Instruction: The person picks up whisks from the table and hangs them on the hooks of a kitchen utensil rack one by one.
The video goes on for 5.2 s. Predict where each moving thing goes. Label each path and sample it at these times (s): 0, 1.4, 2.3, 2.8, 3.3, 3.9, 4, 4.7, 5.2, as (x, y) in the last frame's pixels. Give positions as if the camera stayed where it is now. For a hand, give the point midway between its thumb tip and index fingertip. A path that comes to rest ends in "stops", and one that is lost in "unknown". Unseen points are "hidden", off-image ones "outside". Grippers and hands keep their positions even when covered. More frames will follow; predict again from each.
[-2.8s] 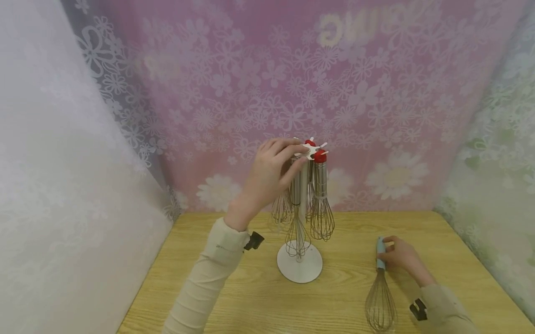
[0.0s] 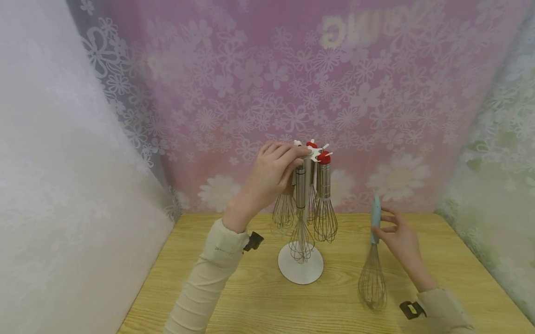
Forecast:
whisk with light blue handle: (374, 252) (365, 232) (353, 228) (344, 218) (336, 214) (332, 212) (332, 212) (324, 209) (321, 208)
right hand: (381, 216) (376, 206) (364, 201) (352, 188) (338, 183) (333, 182) (333, 182) (327, 181) (326, 181)

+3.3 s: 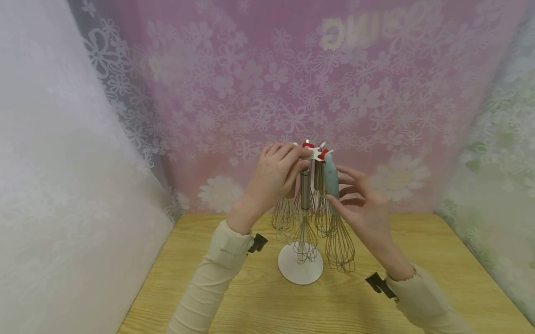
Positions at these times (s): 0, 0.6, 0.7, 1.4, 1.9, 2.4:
whisk with light blue handle: (335, 214) (332, 212) (332, 212) (324, 209) stops
right hand: (337, 183) (333, 182) (333, 182) (326, 181) stops

